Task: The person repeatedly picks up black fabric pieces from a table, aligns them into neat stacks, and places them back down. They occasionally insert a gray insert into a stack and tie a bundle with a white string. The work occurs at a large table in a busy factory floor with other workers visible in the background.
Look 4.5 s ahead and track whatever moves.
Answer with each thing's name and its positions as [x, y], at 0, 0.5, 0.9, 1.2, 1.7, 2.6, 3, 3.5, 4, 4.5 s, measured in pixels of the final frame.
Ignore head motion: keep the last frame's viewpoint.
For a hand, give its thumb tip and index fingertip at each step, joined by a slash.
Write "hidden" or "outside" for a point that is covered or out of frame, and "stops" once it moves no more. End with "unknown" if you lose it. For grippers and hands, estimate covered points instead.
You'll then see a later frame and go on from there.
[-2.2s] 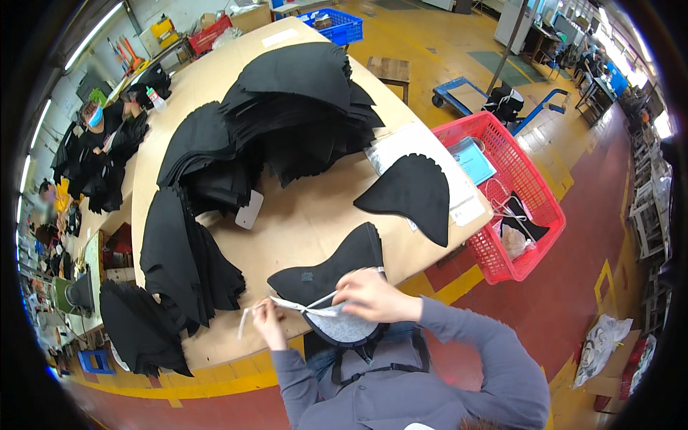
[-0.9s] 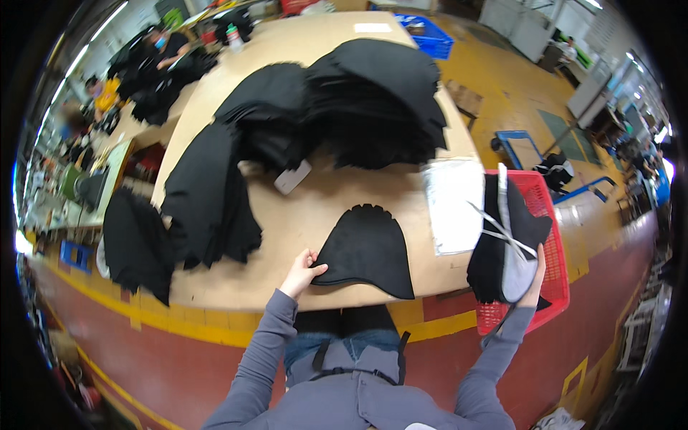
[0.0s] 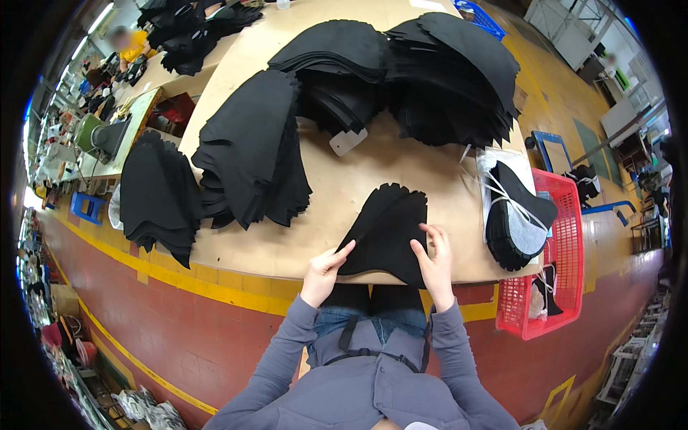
stack of black bell-shaped fabric pieces: [387, 234] [410, 240] [413, 239] [416, 243] [381, 236] [386, 272] [394, 215] [384, 229] [382, 229] [389, 231]
left hand: [340, 262]/[351, 240] [354, 279]/[385, 266] [347, 277]/[378, 259] [346, 279]/[378, 259] [339, 261]/[336, 242] [343, 253]/[344, 225] [276, 166]/[263, 139] [254, 182]/[258, 150] [255, 150]/[251, 134] [286, 178]/[269, 135]
right hand: [415, 242]/[421, 226] [416, 255]/[413, 253] [415, 264]/[409, 262] [416, 274]/[409, 270] [429, 264]/[436, 250] [420, 254]/[417, 241] [420, 228]/[421, 220] [416, 242]/[415, 232] [425, 233]/[418, 226] [433, 216]/[431, 214]

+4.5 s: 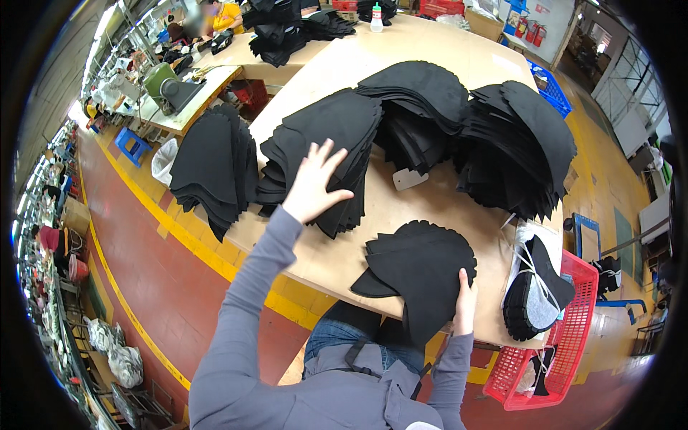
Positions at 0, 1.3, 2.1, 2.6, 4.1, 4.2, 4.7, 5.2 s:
stack of black bell-shaped fabric pieces: [419, 272] [405, 279] [418, 264] [409, 270] [397, 286] [405, 265] [387, 267] [384, 258]
left hand: [346, 194]/[343, 150] [365, 321]/[365, 324] [376, 268]/[388, 256] [393, 289]/[397, 289] [390, 284]/[380, 248] [395, 273]/[388, 260] [398, 296]/[383, 237] [357, 260]/[342, 232]
right hand: [463, 270]/[461, 267] [441, 280]/[444, 266] [484, 267]/[510, 245] [443, 276]/[446, 275] [489, 274]/[469, 250] [475, 271]/[454, 250] [399, 287]/[439, 245] [411, 294]/[443, 276]

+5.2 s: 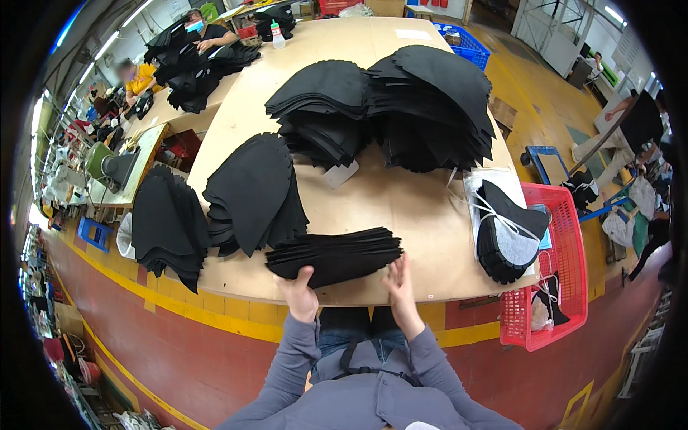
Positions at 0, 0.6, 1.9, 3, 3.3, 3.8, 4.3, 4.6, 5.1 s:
stack of black bell-shaped fabric pieces: [338, 256] [369, 254] [350, 264] [340, 277] stops
left hand: [309, 266]/[288, 246] [271, 292]/[270, 223] [301, 297]/[289, 251] [336, 274]/[353, 277] [342, 272]/[366, 275] [349, 297]/[354, 283] [358, 302]/[353, 282] [349, 302]/[353, 291] [345, 297]/[352, 286]
right hand: [379, 279]/[406, 252] [493, 266]/[460, 191] [409, 292]/[412, 241] [372, 312]/[374, 279] [377, 307]/[375, 278] [367, 317]/[371, 291] [385, 295]/[379, 285] [364, 317]/[373, 274] [370, 313]/[373, 287]

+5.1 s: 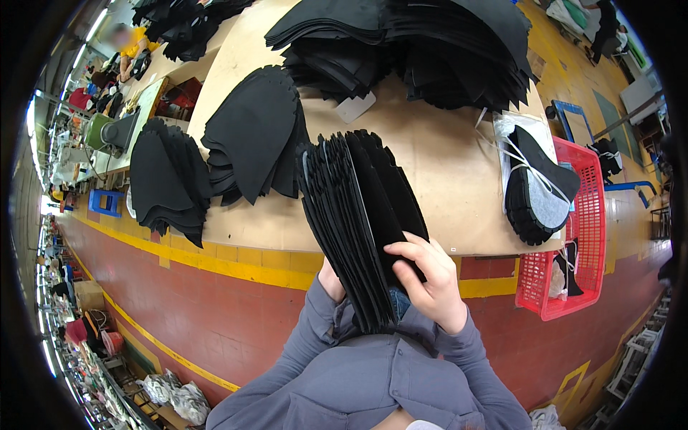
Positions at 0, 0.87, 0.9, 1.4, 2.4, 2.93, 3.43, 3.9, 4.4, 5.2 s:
left hand: [362, 246]/[370, 234] [367, 248]/[376, 230] [368, 249]/[376, 231] [356, 231]/[375, 226] [362, 241]/[374, 228] [366, 244]/[374, 226] [365, 246]/[377, 228] [364, 244]/[376, 226] [365, 255]/[375, 227] [353, 224]/[380, 207]
right hand: [390, 272]/[395, 241] [400, 270]/[403, 231] [403, 269]/[402, 234] [380, 281]/[391, 240] [393, 265]/[395, 227] [396, 261]/[398, 236] [392, 269]/[385, 243] [404, 265]/[389, 252] [385, 275]/[380, 253] [388, 271]/[380, 241]

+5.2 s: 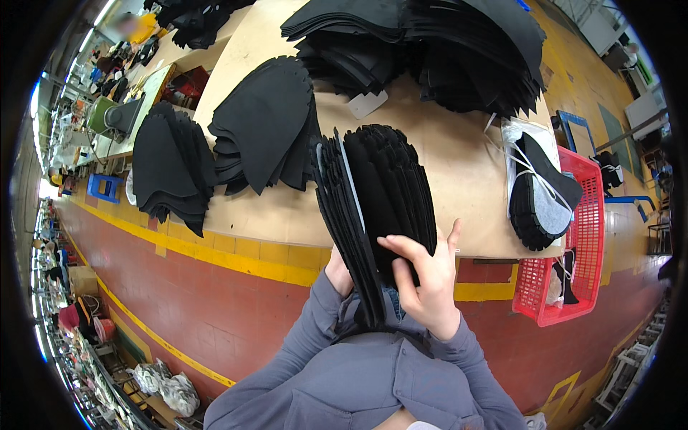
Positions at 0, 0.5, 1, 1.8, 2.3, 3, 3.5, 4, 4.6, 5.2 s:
right hand: [396, 268]/[390, 237] [381, 275]/[382, 257] [400, 270]/[388, 255] [376, 282]/[384, 245] [376, 281]/[383, 244] [390, 272]/[386, 261] [378, 280]/[385, 258] [384, 277]/[386, 256] [379, 277]/[388, 250] [383, 271]/[388, 248]

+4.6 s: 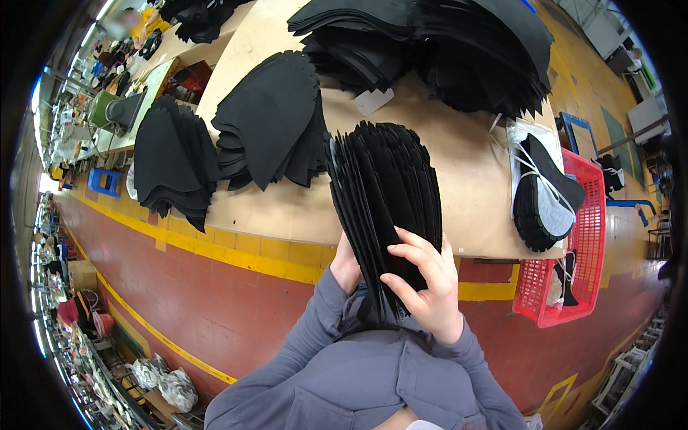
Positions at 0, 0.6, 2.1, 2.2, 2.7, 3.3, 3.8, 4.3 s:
stack of black bell-shaped fabric pieces: [385, 212] [385, 212] [404, 208] [405, 208] [392, 205] [420, 210] [400, 208] [397, 200]
left hand: [363, 213]/[388, 219] [365, 216]/[387, 218] [364, 216]/[391, 211] [375, 219]/[391, 215] [386, 225]/[390, 221] [405, 241]/[374, 193] [409, 233]/[367, 168] [385, 216]/[361, 183]
right hand: [385, 276]/[394, 249] [389, 270]/[395, 247] [445, 241]/[445, 231] [453, 237]/[458, 228] [354, 113]/[361, 87] [506, 196]/[475, 168] [493, 223]/[507, 206] [426, 224]/[462, 196]

